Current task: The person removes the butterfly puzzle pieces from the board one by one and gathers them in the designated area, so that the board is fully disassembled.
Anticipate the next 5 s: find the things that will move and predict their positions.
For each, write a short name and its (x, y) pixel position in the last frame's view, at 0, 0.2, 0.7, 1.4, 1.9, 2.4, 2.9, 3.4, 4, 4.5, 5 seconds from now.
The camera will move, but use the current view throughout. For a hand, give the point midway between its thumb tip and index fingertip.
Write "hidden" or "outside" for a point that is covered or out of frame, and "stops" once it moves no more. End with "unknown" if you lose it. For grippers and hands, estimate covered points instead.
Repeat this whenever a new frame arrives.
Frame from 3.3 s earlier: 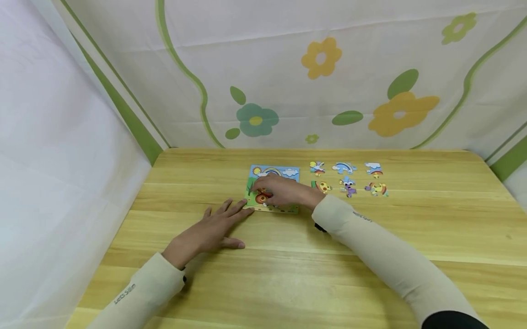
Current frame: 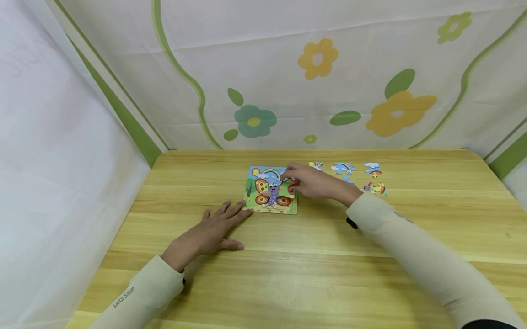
green grass corner puzzle piece: (287, 189) (297, 191) (314, 200) (319, 208) stops
right hand: (284, 188) (293, 188) (313, 196) (319, 206) (318, 207) (318, 204) (302, 198) (276, 202) (273, 202) stops

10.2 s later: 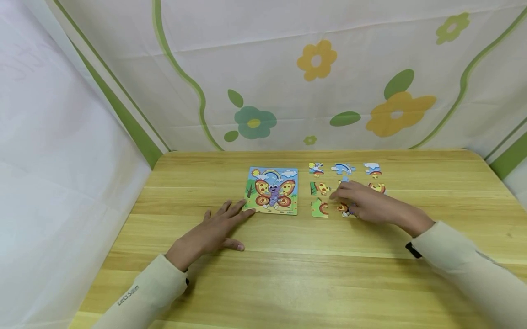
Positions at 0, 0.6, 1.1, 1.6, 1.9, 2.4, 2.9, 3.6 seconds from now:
right hand: (342, 204) (298, 202) (286, 204) stops

